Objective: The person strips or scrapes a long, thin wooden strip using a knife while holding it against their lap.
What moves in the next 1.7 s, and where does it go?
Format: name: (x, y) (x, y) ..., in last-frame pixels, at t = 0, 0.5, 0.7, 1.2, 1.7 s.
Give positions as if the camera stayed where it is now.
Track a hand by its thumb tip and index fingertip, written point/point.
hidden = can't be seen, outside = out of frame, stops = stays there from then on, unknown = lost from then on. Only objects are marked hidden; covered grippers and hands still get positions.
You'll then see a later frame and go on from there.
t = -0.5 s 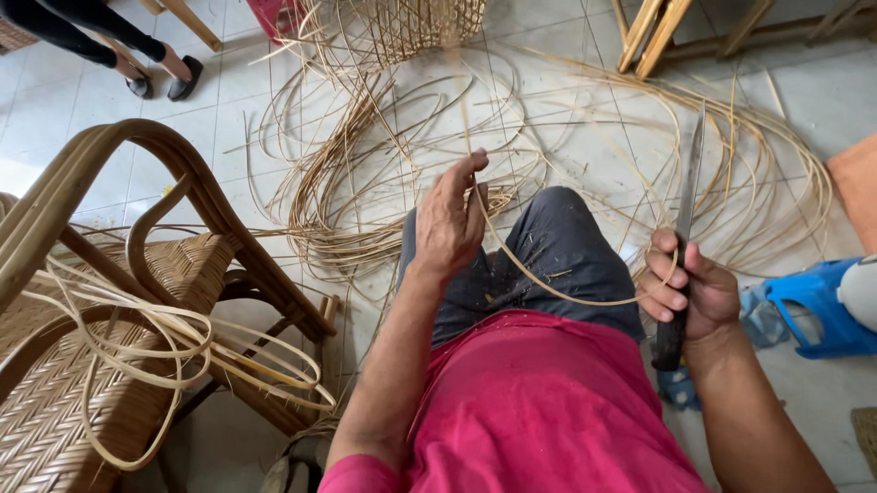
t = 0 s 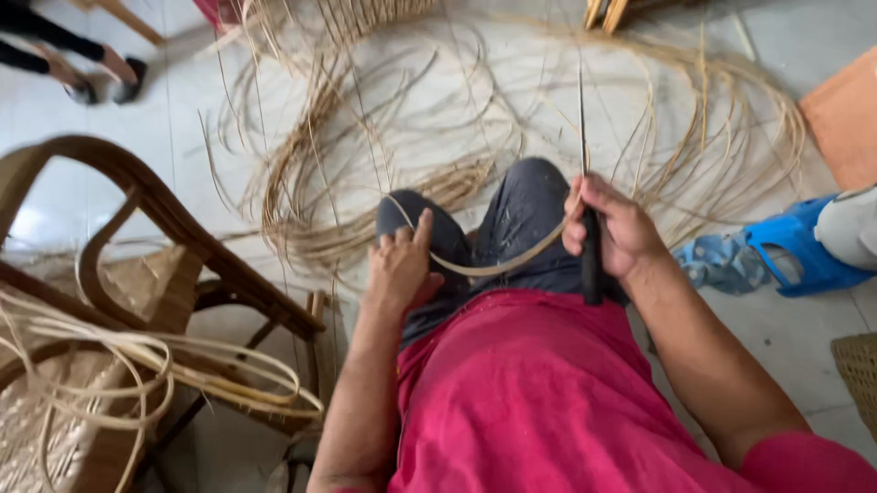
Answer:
long knife with black handle: (586, 185) (521, 188) (522, 190) (509, 247) (500, 255)
long thin rattan strip: (500, 267) (475, 224) (478, 234) (476, 231) (467, 241)
left hand: (433, 265)/(427, 212) (478, 278)/(467, 245) (462, 256)/(439, 220) (452, 269)/(465, 268) (439, 284)/(455, 284)
right hand: (586, 189)/(575, 187) (517, 195)/(511, 193) (520, 199)/(512, 195) (498, 239)/(466, 207) (493, 250)/(458, 216)

